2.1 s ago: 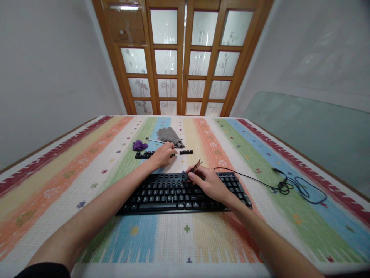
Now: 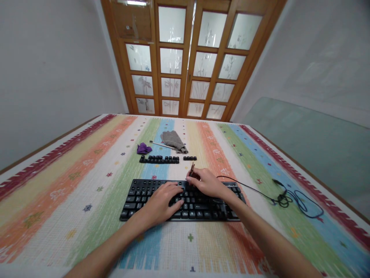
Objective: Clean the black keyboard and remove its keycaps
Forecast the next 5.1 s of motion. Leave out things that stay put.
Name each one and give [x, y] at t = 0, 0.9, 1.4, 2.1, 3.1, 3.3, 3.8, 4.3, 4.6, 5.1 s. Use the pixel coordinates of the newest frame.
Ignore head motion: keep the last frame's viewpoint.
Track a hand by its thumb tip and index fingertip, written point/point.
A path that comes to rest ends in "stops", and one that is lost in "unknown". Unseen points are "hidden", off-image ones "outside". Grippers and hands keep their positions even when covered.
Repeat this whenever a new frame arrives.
wire keycap puller: [191, 171] [199, 169] [201, 173] [206, 179] [206, 181] [207, 181] [209, 178] [208, 181] [200, 182] [195, 167]
small black keycap: hidden [190, 181] [188, 182] [181, 168] [181, 160] stops
left hand: [182, 202]/[186, 193] [190, 192]/[190, 187] [186, 189]/[184, 186] [180, 173]/[180, 170] [181, 164]/[181, 163] [180, 164]/[181, 162] [181, 164]/[182, 161] [183, 194]/[184, 188] stops
right hand: [187, 179]/[188, 182] [194, 175]/[193, 178] [196, 179]/[194, 182] [200, 183]/[197, 186] [200, 185]/[197, 189] [200, 186]/[196, 188] [204, 181]/[201, 183] [200, 185]/[199, 185] [195, 187]/[193, 187] [193, 174]/[194, 179]

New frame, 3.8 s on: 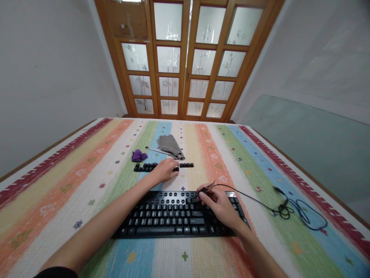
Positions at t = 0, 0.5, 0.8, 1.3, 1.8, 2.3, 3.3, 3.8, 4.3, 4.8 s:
wire keycap puller: [205, 190] [204, 193] [195, 194] [191, 177] [198, 182] [202, 186] [208, 183] [208, 184] stops
small black keycap: hidden hidden hidden hidden [190, 196] [189, 196] [184, 182] [183, 179] [183, 173] [181, 169]
left hand: [177, 172]/[178, 169] [177, 206]/[179, 199] [177, 206]/[179, 199] [177, 206]/[178, 201] [189, 204]/[188, 195] [190, 202]/[189, 197] [182, 184]/[183, 182] [182, 182]/[183, 181] [182, 175]/[182, 174] [180, 171]/[180, 171]
right hand: [199, 194]/[196, 195] [196, 197]/[195, 196] [190, 200]/[188, 200] [188, 185]/[189, 190] [193, 187]/[191, 188] [196, 191]/[193, 190] [203, 186]/[200, 184] [203, 186]/[200, 185] [202, 187]/[199, 186] [200, 189]/[197, 188]

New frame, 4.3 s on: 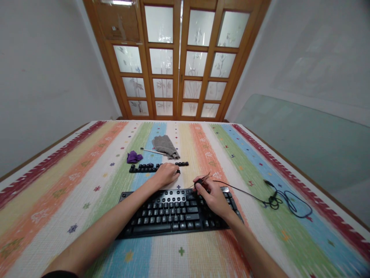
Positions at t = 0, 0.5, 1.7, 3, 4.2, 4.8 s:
wire keycap puller: [201, 181] [199, 182] [209, 186] [210, 190] [203, 188] [200, 186]
left hand: [178, 174]/[177, 172] [176, 170]/[176, 170] [184, 207]/[184, 203] [190, 202]/[191, 197] stops
right hand: [196, 184]/[193, 183] [194, 185]/[191, 185] [202, 191]/[202, 192] [204, 193]/[203, 190] [196, 192]/[196, 190] [195, 192]/[194, 192]

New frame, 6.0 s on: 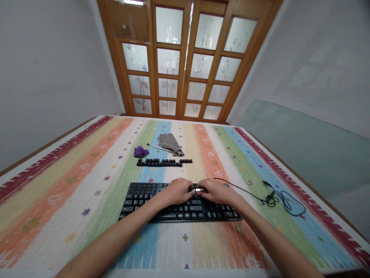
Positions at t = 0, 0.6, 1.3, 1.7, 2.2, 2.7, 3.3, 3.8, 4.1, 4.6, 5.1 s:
wire keycap puller: [198, 189] [198, 195] [197, 194] [198, 195] [197, 178] [191, 169] [190, 169] [188, 167] [191, 164] [191, 167] [180, 174]
wide black backspace keycap: hidden hidden hidden [196, 190] [192, 174] [187, 166] stops
left hand: [193, 194]/[191, 193] [194, 193]/[191, 192] [195, 193]/[192, 191] [195, 193]/[192, 191] [183, 180]/[182, 177] [138, 171]/[137, 173] [134, 171]/[135, 170] [128, 169]/[131, 169] [128, 168]/[131, 169] [131, 173]/[125, 182] [132, 176]/[123, 188]
right hand: [199, 193]/[199, 194] [198, 194]/[199, 191] [199, 194]/[199, 191] [199, 194]/[199, 191] [197, 179]/[197, 176] [191, 169]/[192, 169] [190, 169]/[189, 167] [189, 168]/[187, 166] [190, 165]/[189, 161] [189, 170]/[186, 173] [174, 181]/[178, 186]

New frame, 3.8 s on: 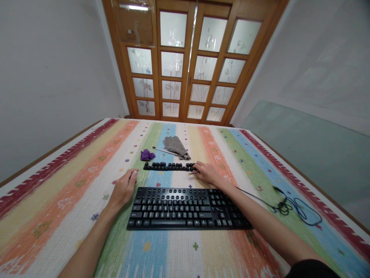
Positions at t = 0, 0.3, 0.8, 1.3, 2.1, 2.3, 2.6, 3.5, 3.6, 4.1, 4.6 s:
wire keycap puller: [195, 171] [198, 168] [200, 172] [190, 179] [153, 191] [151, 189] [148, 187] [143, 189] [140, 191] [143, 176] [148, 173]
left hand: [136, 173]/[139, 173] [136, 173]/[139, 173] [139, 177]/[133, 186] [140, 180]/[131, 193] [138, 181]/[130, 193] [140, 186]/[131, 198] [141, 190]/[132, 201] [140, 193]/[132, 202] [138, 189]/[130, 198] [138, 186]/[138, 190] [140, 197]/[141, 193]
right hand: [196, 172]/[194, 170] [198, 169]/[196, 165] [198, 175]/[195, 178] [184, 187]/[187, 192] [144, 201]/[147, 197] [141, 199]/[144, 195] [139, 196]/[143, 195] [135, 198]/[137, 197] [132, 201]/[134, 199] [133, 184]/[139, 190] [140, 177]/[143, 182]

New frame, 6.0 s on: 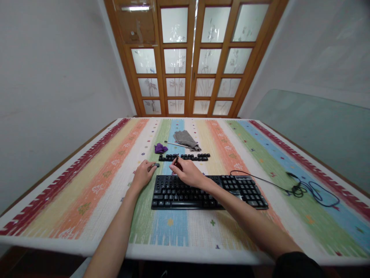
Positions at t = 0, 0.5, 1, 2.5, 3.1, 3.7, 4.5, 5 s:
wire keycap puller: [175, 161] [174, 166] [170, 173] [172, 159] [172, 161] [176, 159] [174, 176] [168, 169]
small black keycap: hidden hidden hidden [167, 171] [166, 172] [164, 169] [163, 165] [164, 163]
left hand: [156, 167]/[157, 165] [158, 165]/[159, 161] [158, 165]/[159, 161] [163, 171]/[163, 167] [168, 176]/[168, 168] [165, 172]/[165, 169] [164, 168]/[165, 166] [164, 164]/[166, 165]
right hand: [170, 166]/[171, 168] [169, 173]/[170, 175] [164, 181]/[166, 181] [167, 163]/[168, 165] [168, 166]/[167, 166] [171, 163]/[171, 166] [168, 184]/[169, 183] [163, 176]/[164, 176]

